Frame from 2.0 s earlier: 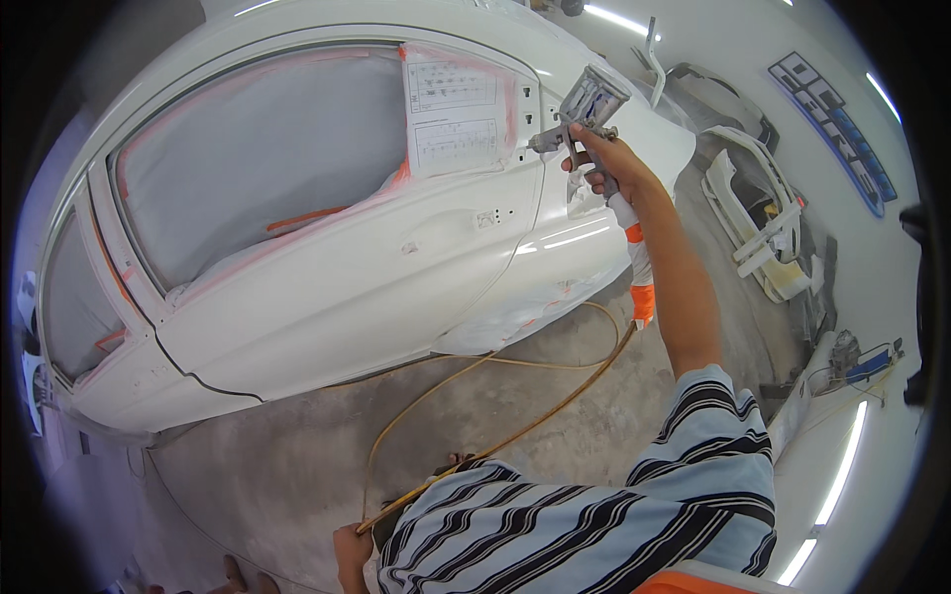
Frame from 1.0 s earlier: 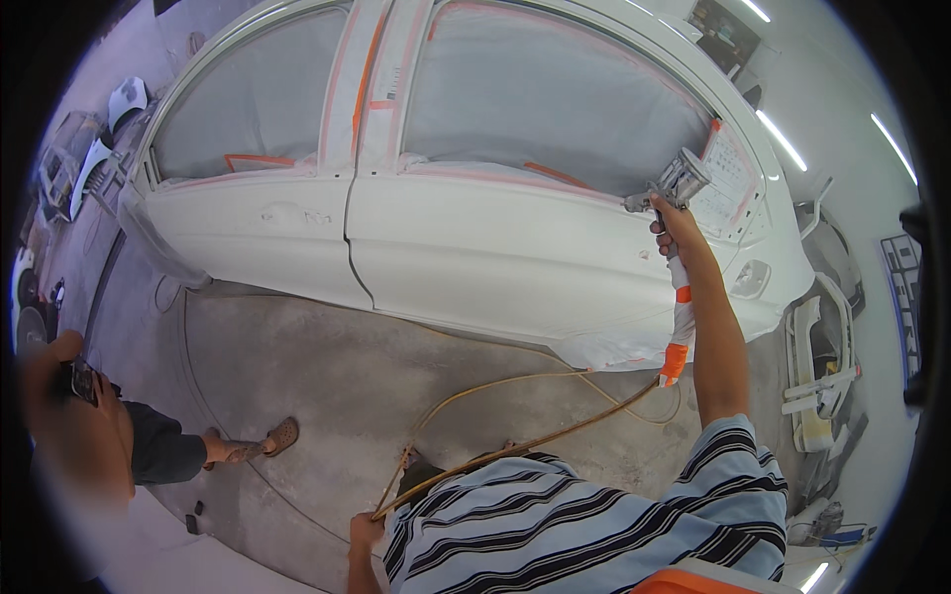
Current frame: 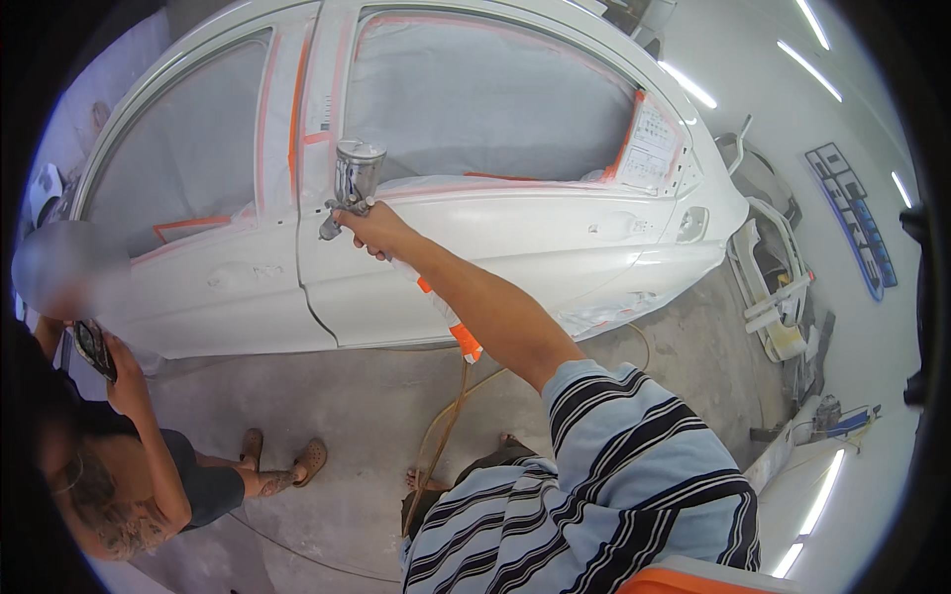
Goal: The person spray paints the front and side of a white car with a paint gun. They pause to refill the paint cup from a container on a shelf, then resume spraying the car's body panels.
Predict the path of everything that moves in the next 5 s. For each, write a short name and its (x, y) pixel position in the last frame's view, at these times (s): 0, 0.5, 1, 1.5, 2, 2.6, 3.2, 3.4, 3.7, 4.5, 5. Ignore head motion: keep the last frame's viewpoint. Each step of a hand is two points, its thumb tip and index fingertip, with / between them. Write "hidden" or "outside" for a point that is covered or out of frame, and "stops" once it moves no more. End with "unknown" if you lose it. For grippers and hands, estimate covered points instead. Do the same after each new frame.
metal paint spray gun: (351, 202) (626, 216) (720, 241) (671, 261) (456, 256) (468, 247) (719, 239) (731, 243) (714, 258) (572, 255) (401, 262)
yellow air hose: (443, 443) (514, 436) (564, 419) (488, 456) (403, 498) (446, 468) (570, 422) (580, 419) (554, 430) (454, 488) (404, 511)
left hand: (399, 570)/(397, 574) (410, 526)/(405, 529) (449, 501)/(442, 506) (410, 554)/(402, 561) (396, 593)/outside (413, 572)/(409, 577) (465, 505)/(458, 502) (477, 498)/(468, 496) (465, 517)/(453, 515) outside outside
right hand: (340, 215)/(353, 229) (611, 217)/(608, 237) (709, 237)/(702, 250) (656, 258)/(646, 269) (432, 262)/(434, 265) (453, 256)/(455, 263) (710, 236)/(703, 250) (724, 240)/(716, 252) (702, 254)/(698, 262) (553, 259)/(547, 263) (380, 274)/(385, 282)

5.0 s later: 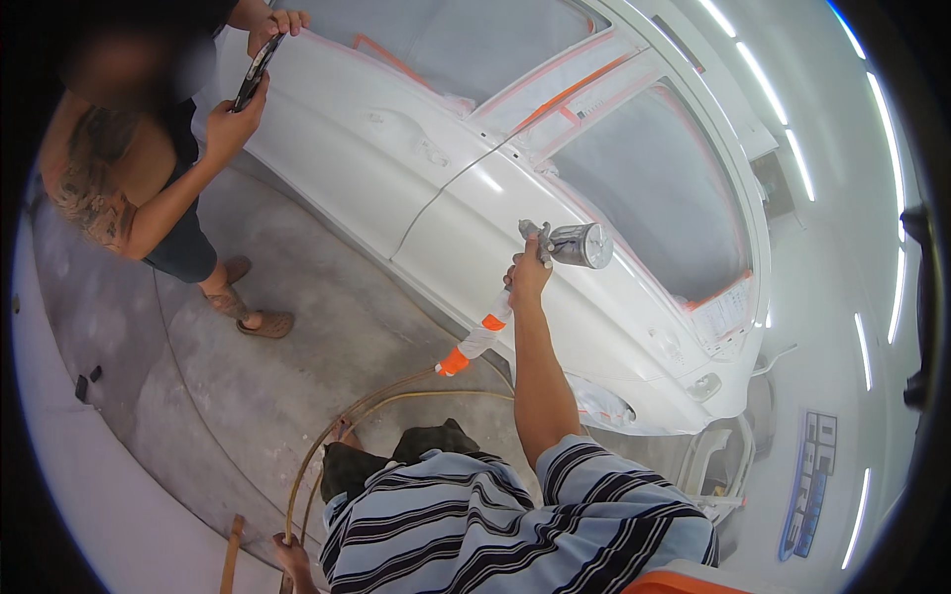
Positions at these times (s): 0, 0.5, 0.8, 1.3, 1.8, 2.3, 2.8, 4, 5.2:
metal paint spray gun: (551, 242) (523, 232) (603, 309) (682, 399) (683, 415) (614, 350) (492, 239) (678, 421) (530, 304)
yellow air hose: (334, 426) (326, 439) (376, 441) (469, 458) (488, 453) (362, 436) (300, 422) (481, 465) (332, 450)
left hand: (288, 535)/(281, 536) (290, 543)/(282, 543) (301, 525)/(290, 521) (355, 499)/(350, 491) (379, 484)/(371, 482) (244, 483)/(234, 486) (237, 506)/(230, 504) (361, 483)/(365, 460) (252, 539)/(242, 521)
right hand: (532, 236)/(525, 244) (506, 229)/(497, 241) (587, 303)/(579, 308) (676, 393)/(667, 393) (679, 403)/(679, 403) (601, 340)/(595, 336) (472, 236)/(482, 232) (672, 412)/(661, 414) (516, 297)/(515, 295)

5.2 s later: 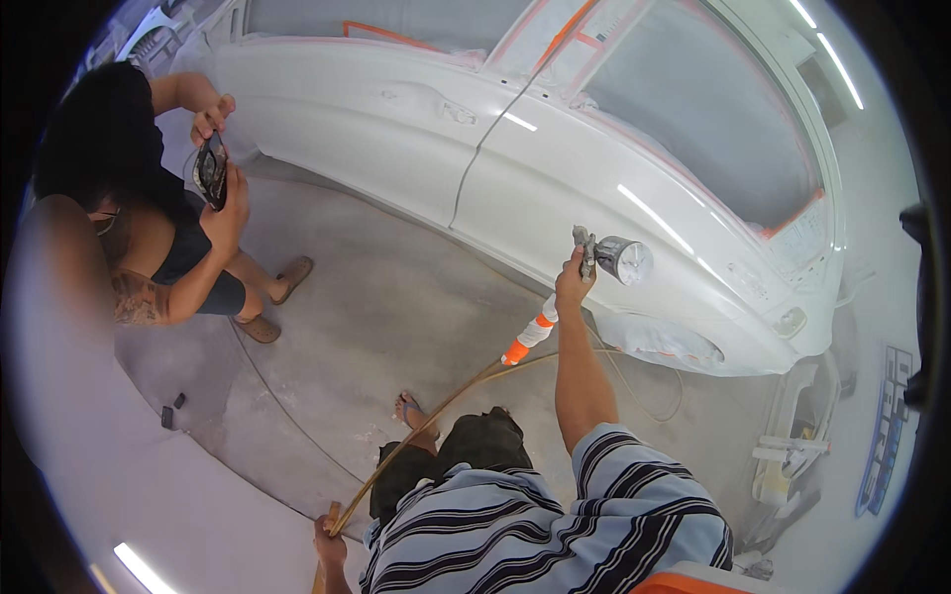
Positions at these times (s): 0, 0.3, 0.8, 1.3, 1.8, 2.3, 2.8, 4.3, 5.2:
metal paint spray gun: (597, 254) (509, 204) (641, 286) (754, 368) (721, 339) (580, 230) (534, 209) (702, 344) (561, 243)
yellow air hose: (412, 435) (380, 436) (467, 441) (569, 437) (500, 446) (407, 431) (443, 408) (506, 381) (449, 393)
left hand: (337, 533)/(327, 517) (352, 547)/(340, 536) (380, 518)/(366, 499) (460, 472)/(456, 452) (381, 499)/(372, 495) (293, 486)/(299, 488) (342, 336)/(335, 335) (416, 321)/(412, 307) (389, 341)/(379, 325)
right hand: (581, 249)/(580, 246) (486, 203)/(488, 198) (629, 284)/(632, 276) (748, 358)/(741, 361) (716, 329)/(704, 333) (561, 225)/(556, 232) (512, 213)/(519, 224) (698, 336)/(691, 336) (546, 239)/(547, 236)

